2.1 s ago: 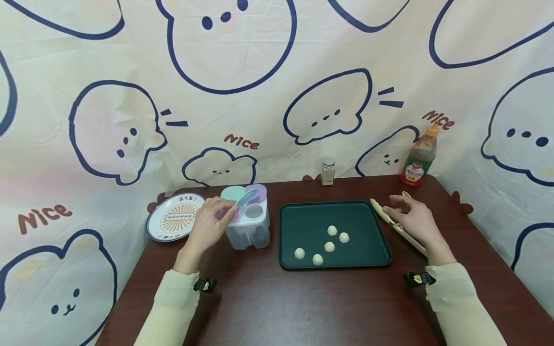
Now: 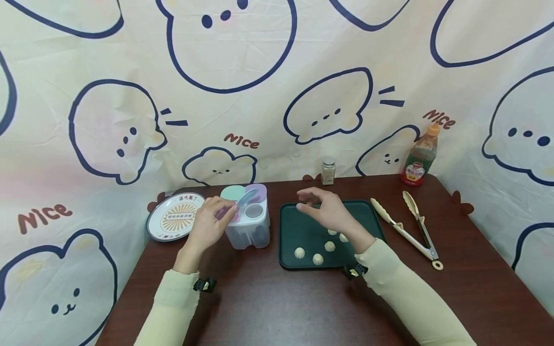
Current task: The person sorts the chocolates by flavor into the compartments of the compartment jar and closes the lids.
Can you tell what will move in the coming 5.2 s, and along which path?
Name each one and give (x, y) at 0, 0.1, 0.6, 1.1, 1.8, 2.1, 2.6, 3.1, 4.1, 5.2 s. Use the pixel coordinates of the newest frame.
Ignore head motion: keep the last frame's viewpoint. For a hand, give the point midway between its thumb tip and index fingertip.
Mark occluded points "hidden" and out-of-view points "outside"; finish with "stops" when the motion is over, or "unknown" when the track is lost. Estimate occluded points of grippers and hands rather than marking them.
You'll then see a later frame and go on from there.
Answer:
right hand: (292, 200) (290, 200) (275, 198) (264, 197) (253, 193) (250, 193) (252, 195) (256, 202) (254, 209) (252, 210)

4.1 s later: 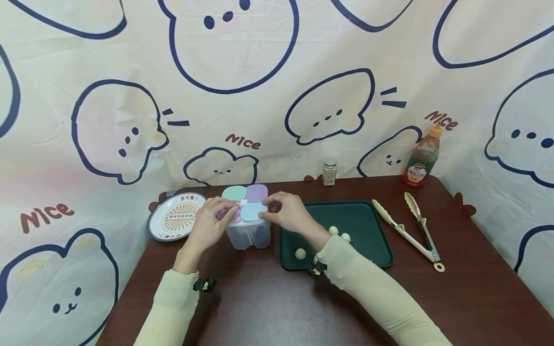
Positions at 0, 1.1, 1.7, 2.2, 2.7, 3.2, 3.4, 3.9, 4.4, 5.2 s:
right hand: (255, 210) (253, 211) (252, 211) (252, 211) (253, 210) (264, 206) (266, 205) stops

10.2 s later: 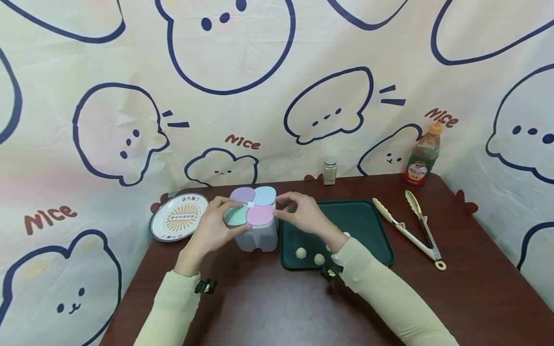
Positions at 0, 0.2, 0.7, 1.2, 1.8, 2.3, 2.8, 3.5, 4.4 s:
right hand: (270, 207) (267, 210) (265, 213) (263, 216) (263, 217) (263, 217) (263, 216) (266, 212) (293, 203)

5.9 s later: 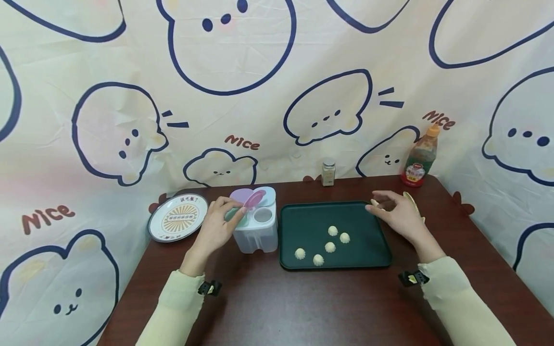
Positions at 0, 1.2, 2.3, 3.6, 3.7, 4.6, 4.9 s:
cream-tipped metal tongs: (415, 216) (415, 216) (407, 231) (408, 223) (407, 222) (384, 219) (378, 223)
right hand: (365, 198) (407, 216) (407, 229) (412, 220) (411, 219) (387, 221) (379, 226)

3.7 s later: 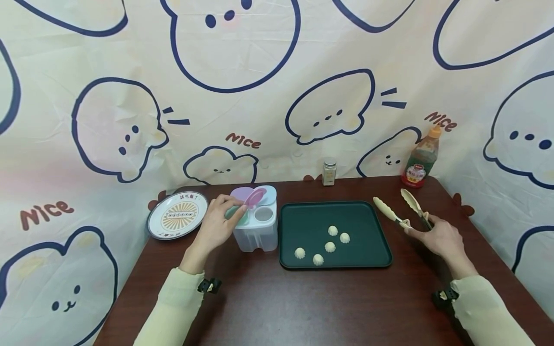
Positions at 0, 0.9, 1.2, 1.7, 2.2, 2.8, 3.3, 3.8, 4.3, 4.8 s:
cream-tipped metal tongs: (413, 224) (392, 221) (386, 225) (376, 233) (370, 235) (368, 236) (365, 233) (358, 225) (343, 219) (322, 216)
round white chocolate: (333, 231) (333, 231) (333, 231) (333, 231) (333, 231) (333, 229) (330, 225) (318, 215) (302, 206) (279, 205)
right hand: (411, 220) (388, 221) (380, 226) (370, 235) (365, 237) (363, 238) (362, 234) (354, 228) (339, 221) (318, 219)

